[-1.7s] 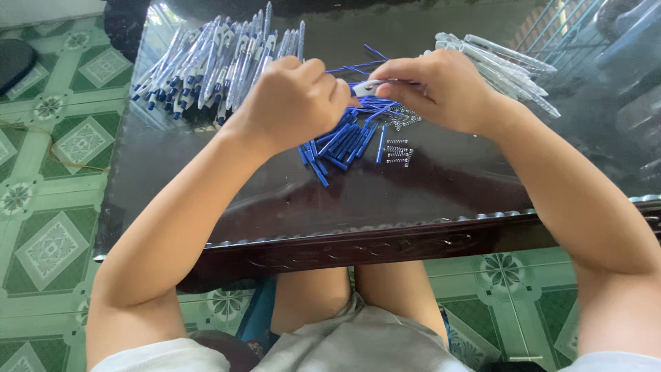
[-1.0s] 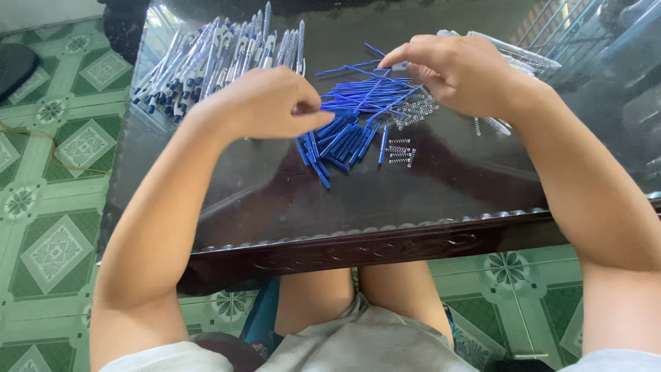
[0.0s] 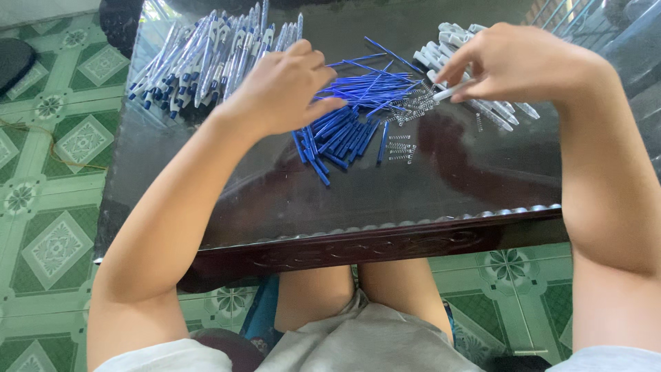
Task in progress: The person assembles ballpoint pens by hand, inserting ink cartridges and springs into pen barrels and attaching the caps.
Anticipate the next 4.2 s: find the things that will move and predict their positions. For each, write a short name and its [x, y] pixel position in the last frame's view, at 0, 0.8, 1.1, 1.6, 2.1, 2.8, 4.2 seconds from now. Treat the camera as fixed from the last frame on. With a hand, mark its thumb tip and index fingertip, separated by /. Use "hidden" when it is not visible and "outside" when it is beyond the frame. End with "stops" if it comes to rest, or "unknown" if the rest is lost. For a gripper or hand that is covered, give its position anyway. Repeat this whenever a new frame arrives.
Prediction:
clear ballpoint pen with white clip: hidden hidden hidden [402, 37] [396, 71] [440, 41] [455, 74]
left hand: [345, 105]/[326, 76] [247, 73]/[211, 57] [229, 79]/[223, 61] [391, 105]/[360, 95] [374, 78]/[343, 82] [323, 100]/[306, 110] [348, 73]/[333, 64]
right hand: [453, 97]/[443, 92] [455, 13]/[478, 16] [453, 8]/[475, 11] [409, 35]/[381, 46] [393, 79]/[380, 72] [437, 49]/[404, 47] [467, 78]/[431, 85]

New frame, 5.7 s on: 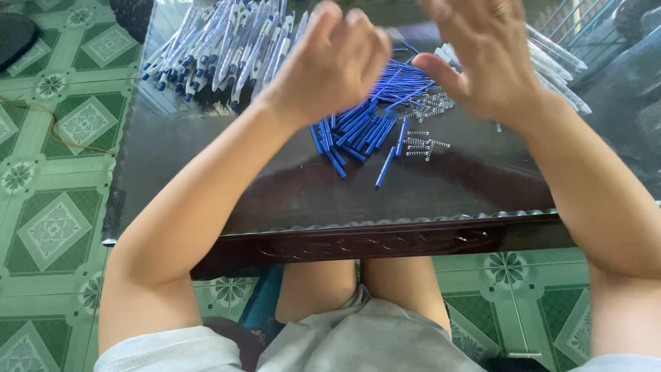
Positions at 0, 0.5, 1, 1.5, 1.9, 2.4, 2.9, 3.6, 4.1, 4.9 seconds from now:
clear ballpoint pen with white clip: [403, 33] [411, 74] [425, 65] [457, 53] [438, 58] [474, 82] [495, 31] hidden hidden hidden
clear ballpoint pen with white clip: hidden hidden hidden hidden hidden hidden [317, 45] [331, 47] [403, 22] [445, 47]
blue plastic plunger tube: hidden [386, 76] [376, 71] [333, 113] hidden hidden hidden hidden hidden hidden
left hand: [372, 30]/[370, 29] [389, 62]/[363, 80] [376, 79]/[345, 92] [342, 94]/[303, 108] [376, 80]/[375, 65] [324, 53]/[315, 29] [318, 75]/[288, 45] [319, 79]/[299, 70] [362, 35]/[360, 38] [353, 71]/[325, 80]

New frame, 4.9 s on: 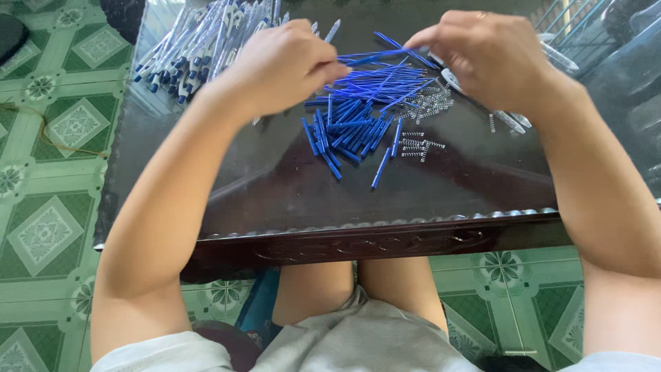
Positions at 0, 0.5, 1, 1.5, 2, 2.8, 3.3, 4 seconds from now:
clear ballpoint pen with white clip: [439, 50] [431, 65] [470, 75] [486, 38] hidden hidden hidden hidden
clear ballpoint pen with white clip: hidden hidden hidden [326, 45] [335, 12] [397, 78] [427, 55] [419, 70]
blue plastic plunger tube: [359, 61] [352, 126] hidden hidden hidden hidden hidden hidden
left hand: [348, 73]/[320, 82] [378, 107]/[348, 77] [354, 62]/[345, 54] [326, 52]/[300, 36] [318, 24]/[320, 11] [379, 86]/[353, 81] [364, 74]/[347, 64] [367, 82]/[346, 101]
right hand: [434, 49]/[408, 46] [420, 67]/[398, 63] [466, 85]/[442, 88] [475, 45]/[471, 37] [434, 45]/[458, 16] [402, 82]/[394, 73] [456, 65]/[401, 51] [437, 76]/[396, 72]

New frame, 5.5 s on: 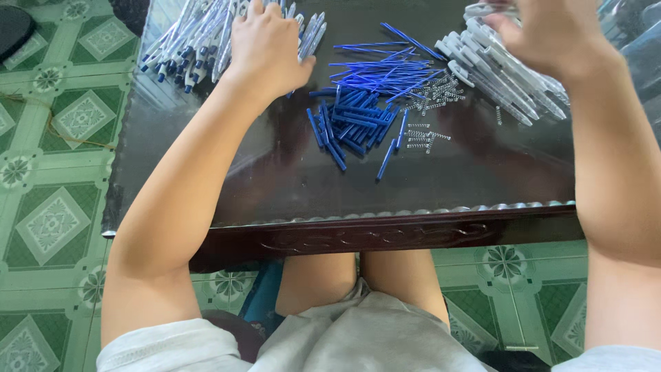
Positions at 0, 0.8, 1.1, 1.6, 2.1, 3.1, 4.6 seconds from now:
clear ballpoint pen with white clip: hidden [312, 35] [323, 35] [416, 63] [423, 62] [432, 72] hidden
left hand: [314, 59]/[287, 42] [315, 81]/[289, 48] [295, 53]/[294, 23] [389, 48]/[364, 78] [403, 62]/[368, 92] [403, 77]/[399, 97] [349, 36]/[348, 29]
right hand: [489, 21]/[504, 10] [462, 19]/[486, 4] unknown

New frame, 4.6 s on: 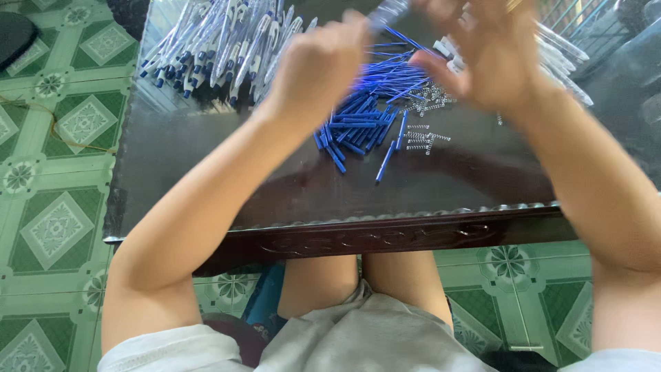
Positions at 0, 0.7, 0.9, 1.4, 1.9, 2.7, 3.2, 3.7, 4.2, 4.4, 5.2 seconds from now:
clear ballpoint pen with white clip: [384, 17] [415, 71] [417, 64] [444, 50] [425, 73] [487, 71] hidden hidden hidden hidden hidden
clear ballpoint pen with white clip: hidden hidden hidden hidden [298, 48] [305, 41] [308, 38] [364, 32] [424, 52] [421, 67] [454, 49]
left hand: [347, 38]/[345, 31] [398, 77]/[367, 75] [396, 65]/[363, 79] [373, 100]/[346, 89] [399, 86]/[383, 104] [319, 49]/[309, 35] [301, 67]/[288, 40] [356, 44]/[348, 40] [406, 51]/[409, 19] [409, 62]/[383, 59] [360, 109]/[338, 90]
right hand: [403, 67]/[397, 7] [407, 76]/[396, 67] [412, 76]/[390, 51] [441, 60]/[413, 43] [420, 75]/[395, 67] [490, 76]/[474, 73] [470, 35]/[479, 8] [428, 52]/outside [420, 72]/[402, 55] [426, 71]/[398, 56] [441, 67]/[426, 46]

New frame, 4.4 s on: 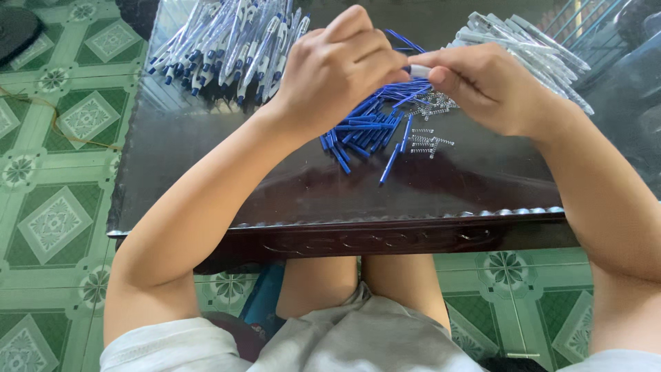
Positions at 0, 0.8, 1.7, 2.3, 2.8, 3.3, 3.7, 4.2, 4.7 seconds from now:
clear ballpoint pen with white clip: [429, 72] [460, 56] [434, 82] [474, 80] [497, 34] hidden hidden hidden hidden
clear ballpoint pen with white clip: hidden hidden [309, 55] [313, 52] [315, 50] [387, 19] [418, 65] [425, 68] [433, 74]
left hand: [415, 67]/[390, 63] [364, 112]/[344, 93] [411, 93]/[396, 105] [356, 56]/[343, 55] [312, 71]/[296, 52] [359, 27]/[362, 28] [402, 60]/[369, 69] [373, 80]/[347, 102] [393, 91]/[377, 79]
right hand: [431, 76]/[403, 61] [445, 72]/[431, 51] [428, 64]/[405, 78] [479, 87]/[451, 86] [478, 42]/[480, 18] [407, 76]/outside [417, 67]/[405, 59] [437, 70]/[401, 67] [424, 76]/[406, 71]

